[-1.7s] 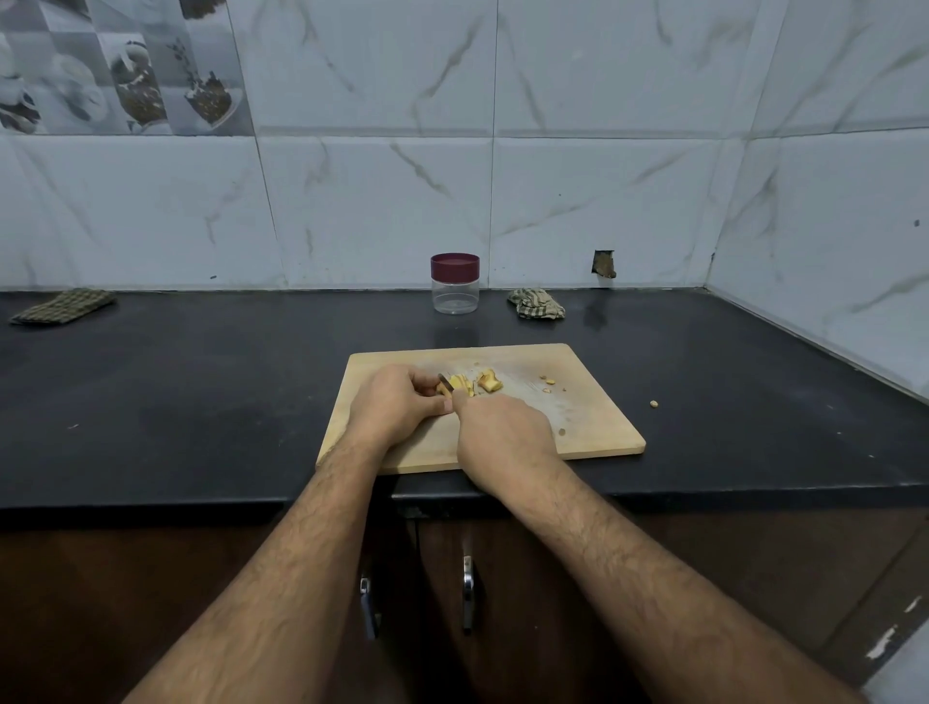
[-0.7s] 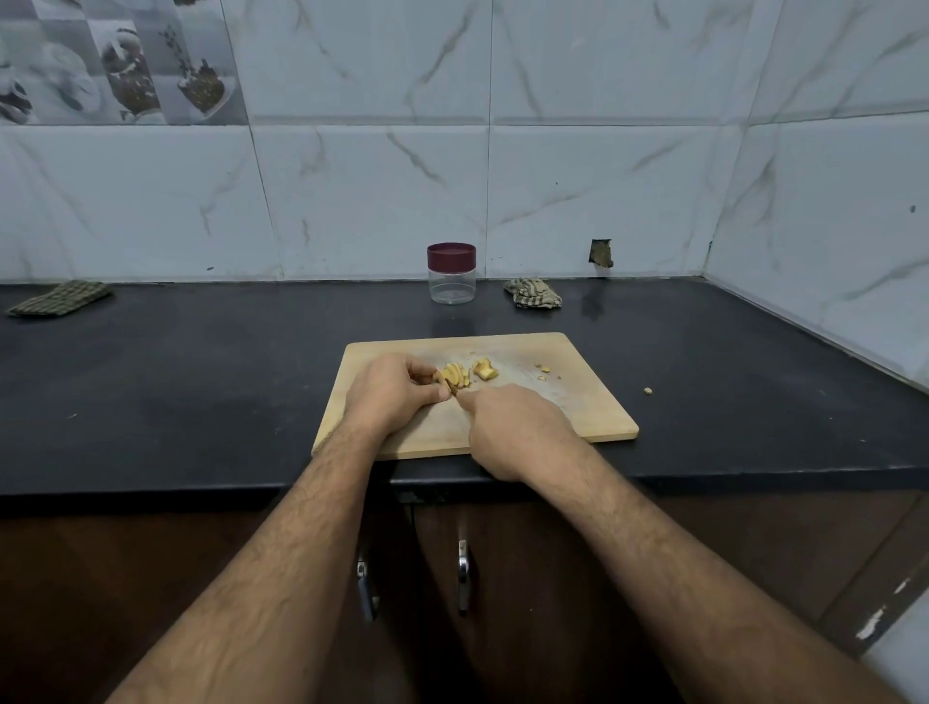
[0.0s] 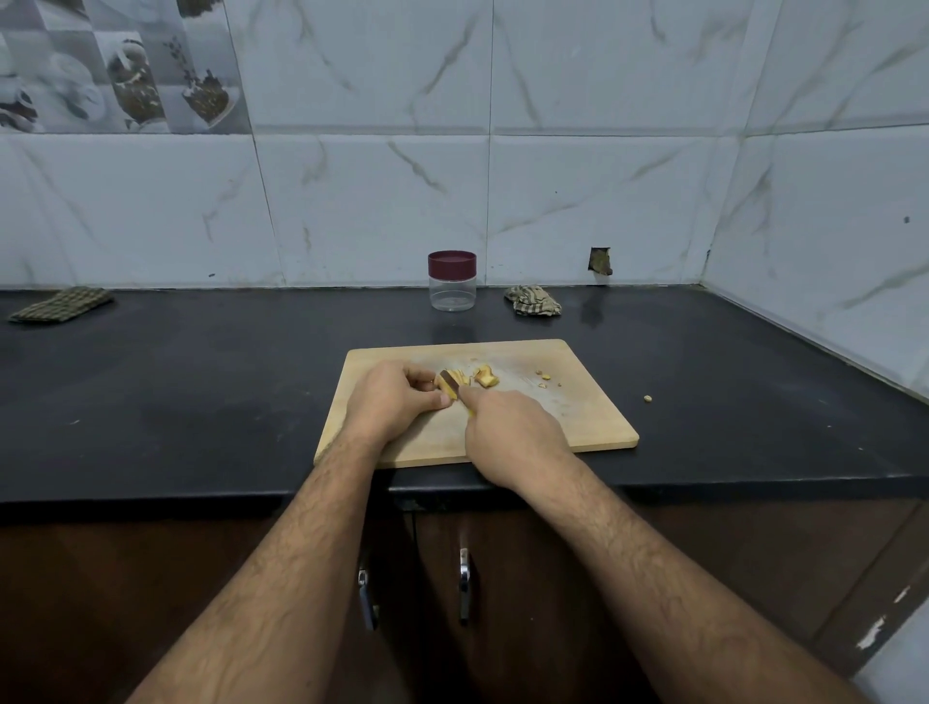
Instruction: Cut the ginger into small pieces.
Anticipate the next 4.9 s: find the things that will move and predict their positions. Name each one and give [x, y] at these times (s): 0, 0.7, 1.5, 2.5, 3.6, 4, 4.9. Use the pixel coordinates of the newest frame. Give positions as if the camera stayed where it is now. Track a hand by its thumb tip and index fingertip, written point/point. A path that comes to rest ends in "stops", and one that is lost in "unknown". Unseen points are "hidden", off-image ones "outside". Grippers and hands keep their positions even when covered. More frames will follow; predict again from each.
small knife with yellow handle: [454, 385] [447, 382] [442, 378] [457, 403] [464, 394] [463, 402] [493, 381]
small piece of ginger: [446, 388] [440, 385] [439, 385] [444, 387] [438, 383] [429, 379] [424, 378]
left hand: [453, 400]/[446, 386] [453, 396]/[448, 381] [450, 398]/[445, 386] [450, 396]/[439, 377] [445, 398]/[432, 374] [435, 393]/[427, 370] [417, 382]/[422, 367]
right hand: [482, 414]/[455, 384] [473, 405]/[448, 375] [469, 403]/[447, 393] [491, 432]/[459, 403] [487, 411]/[467, 382] [484, 418]/[478, 404] [514, 401]/[504, 390]

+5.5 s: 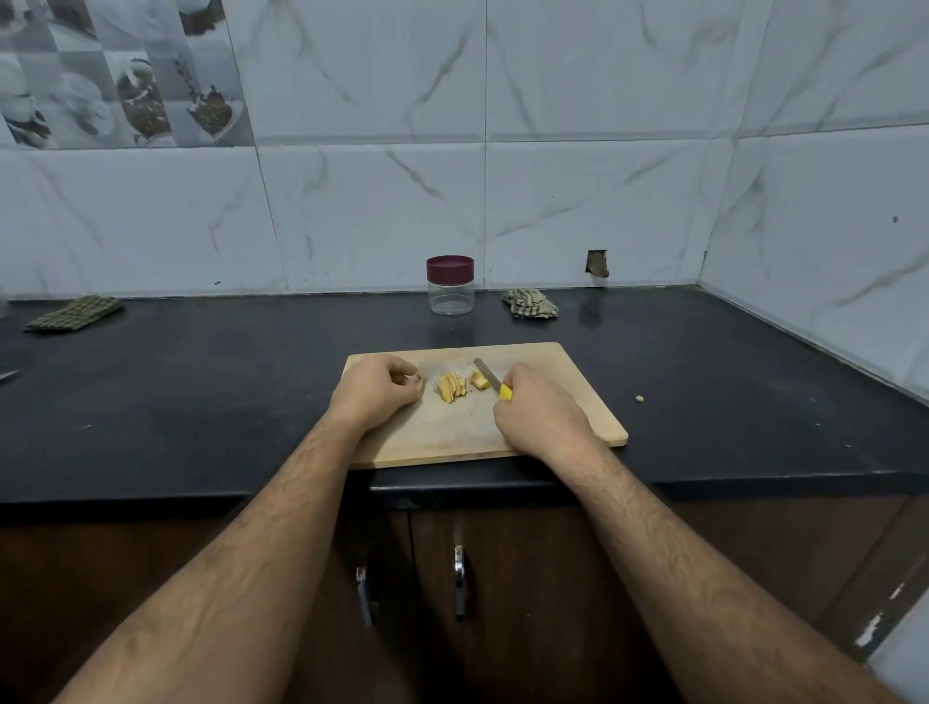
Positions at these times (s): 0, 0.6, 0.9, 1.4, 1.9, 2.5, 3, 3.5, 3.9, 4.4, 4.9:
small knife with yellow handle: [495, 382] [492, 384] [473, 384] [461, 402] [460, 406] [454, 406] [450, 397] [440, 397] [435, 391] stops
small piece of ginger: [420, 380] [428, 382] [433, 387] [429, 394] [431, 393] [430, 400] stops
left hand: [417, 382]/[420, 375] [424, 376]/[422, 375] [422, 384]/[422, 394] [417, 383]/[422, 386] [421, 385]/[426, 389] [429, 388]/[428, 392] [429, 386]/[429, 387] stops
right hand: [515, 401]/[506, 390] [512, 405]/[502, 393] [496, 401]/[484, 388] [481, 416]/[471, 406] [476, 422]/[471, 410] [469, 422]/[463, 411] [469, 417]/[448, 389] [461, 423]/[436, 389] [452, 427]/[438, 407] [444, 415]/[428, 398] [447, 418]/[430, 402]

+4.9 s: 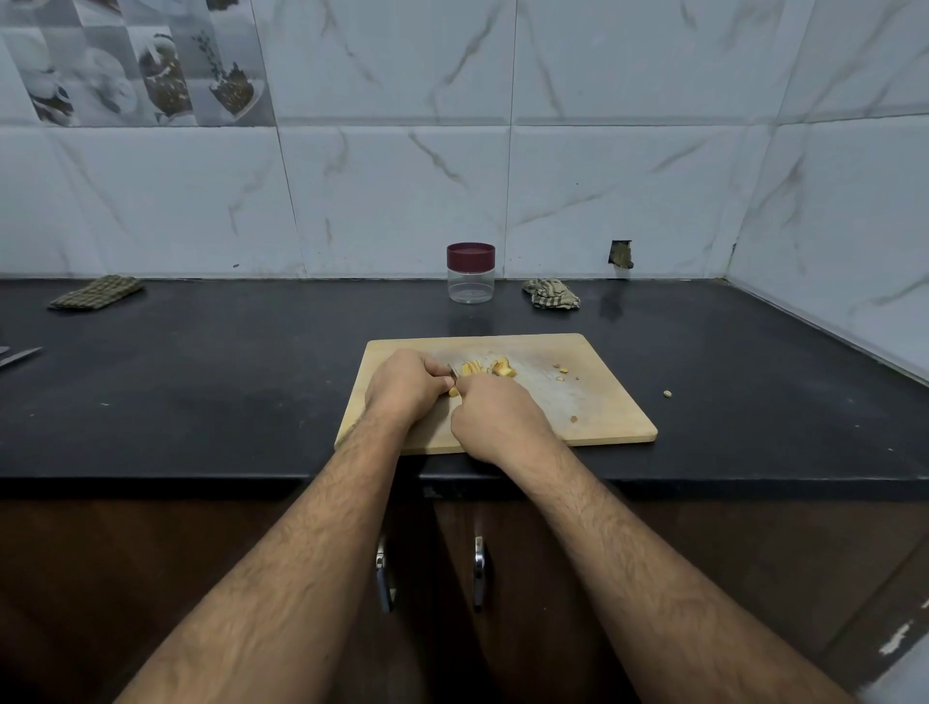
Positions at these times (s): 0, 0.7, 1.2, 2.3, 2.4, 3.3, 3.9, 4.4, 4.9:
small knife with yellow handle: [456, 379] [471, 402] [474, 405] [478, 399] [478, 401] [469, 405] stops
right hand: [472, 407]/[454, 390] [484, 427]/[469, 407] [485, 423]/[470, 401] [488, 419]/[473, 398] [486, 420]/[473, 396] [474, 422]/[465, 410] stops

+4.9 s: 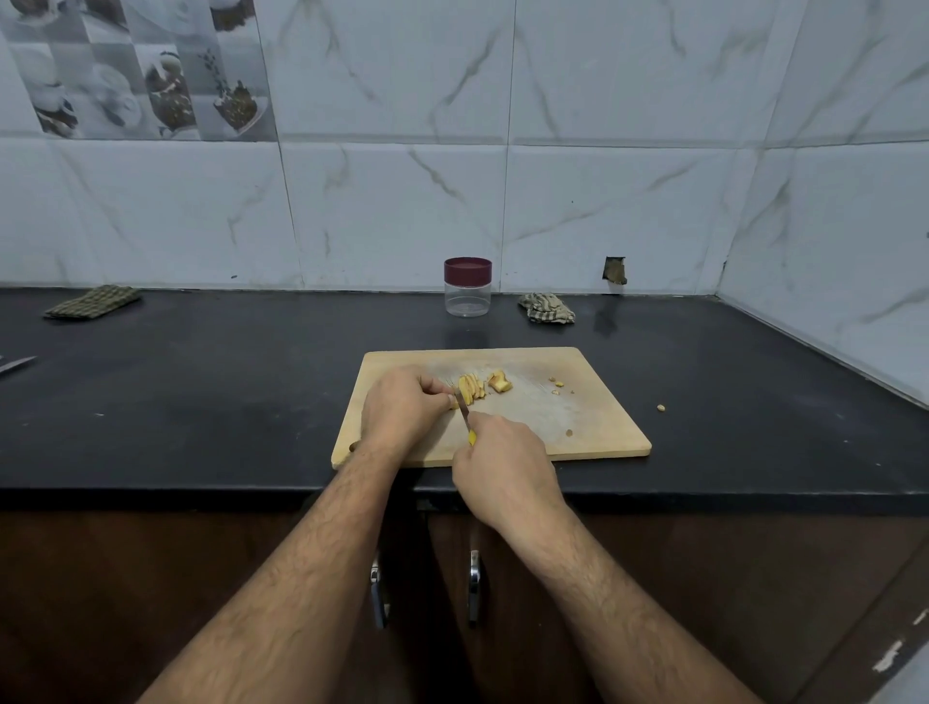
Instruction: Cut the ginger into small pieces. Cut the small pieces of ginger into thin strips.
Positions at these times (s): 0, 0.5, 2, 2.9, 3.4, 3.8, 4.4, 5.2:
small knife with yellow handle: [466, 418] [463, 419] [467, 429] [488, 420] [544, 399] [550, 398] [522, 389] [538, 380]
left hand: [450, 395]/[456, 399] [449, 396]/[457, 400] [444, 395]/[454, 397] [437, 396]/[450, 397] [466, 376]/[464, 377] [478, 370]/[472, 378] [449, 383]/[451, 379] [466, 396]/[463, 399]
right hand: [468, 438]/[462, 422] [467, 438]/[458, 418] [474, 452]/[466, 423] [496, 443]/[481, 408] [553, 423]/[540, 390] [562, 420]/[549, 379] [533, 414]/[528, 411] [551, 407]/[536, 399]

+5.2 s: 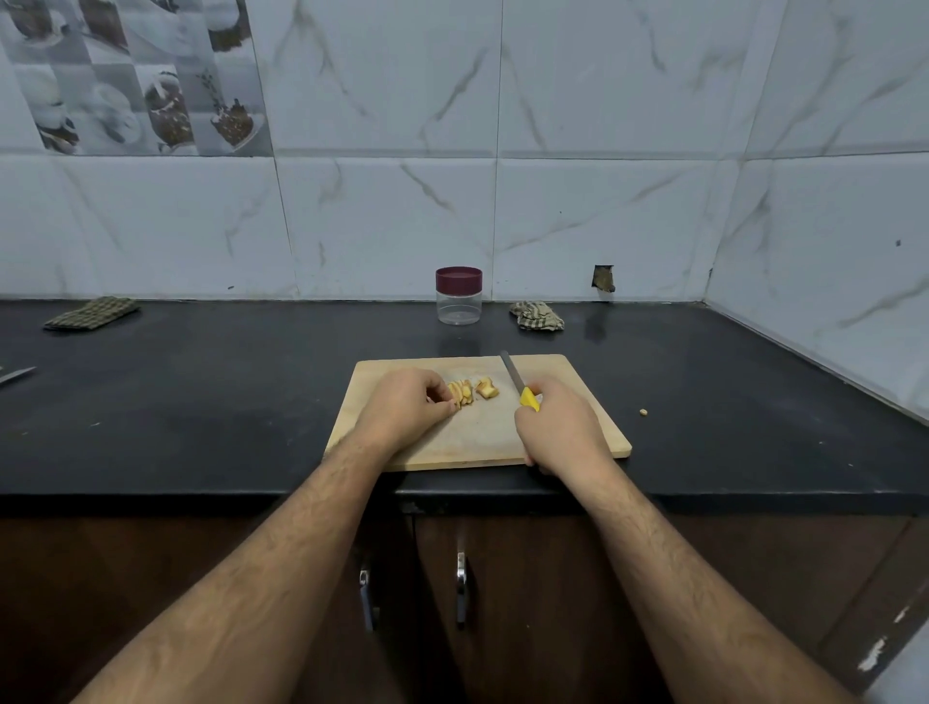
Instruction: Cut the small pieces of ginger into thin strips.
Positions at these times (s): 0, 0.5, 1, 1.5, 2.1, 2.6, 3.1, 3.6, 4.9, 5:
small knife with yellow handle: [521, 386] [526, 392] [530, 393] [617, 376] [601, 384] [504, 382] [484, 366] [463, 369] [467, 433] [464, 436]
left hand: [453, 403]/[451, 405] [424, 392]/[428, 395] [429, 383]/[433, 387] [526, 377]/[528, 379] [526, 367]/[529, 374] [420, 389]/[424, 393] [427, 394]/[433, 391] [421, 395]/[421, 399] [425, 412]/[428, 412] [430, 416]/[436, 415]
right hand: [534, 412]/[519, 404] [542, 415]/[526, 407] [549, 417]/[531, 405] [624, 399]/[616, 382] [612, 404]/[600, 387] [517, 402]/[508, 392] [489, 389]/[491, 380] [450, 396]/[474, 389] [494, 458]/[465, 429] [489, 464]/[461, 436]

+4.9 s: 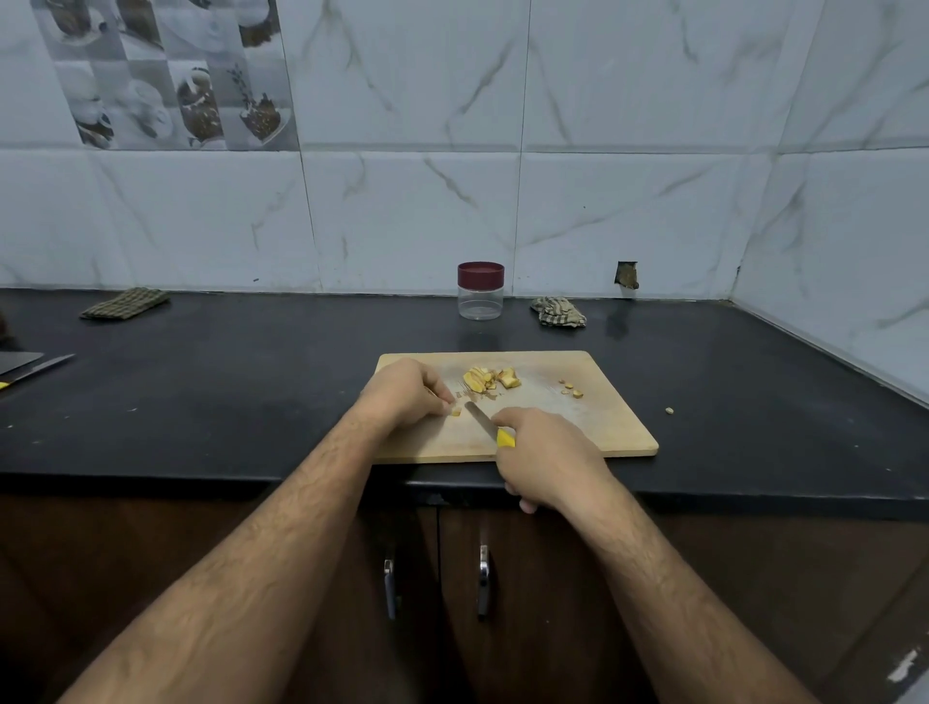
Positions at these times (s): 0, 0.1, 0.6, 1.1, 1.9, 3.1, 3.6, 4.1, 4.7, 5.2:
small knife with yellow handle: [492, 427] [489, 430] [481, 424] [477, 421] [481, 422] [480, 423] [475, 425] [473, 428] [475, 428] [467, 421]
right hand: [520, 452]/[490, 423] [515, 458]/[486, 430] [499, 450]/[478, 425] [494, 440]/[471, 415] [490, 437]/[478, 406] [491, 440]/[475, 412] [485, 440]/[469, 410] [492, 455]/[473, 440] [485, 441]/[468, 413] [483, 447]/[466, 429]

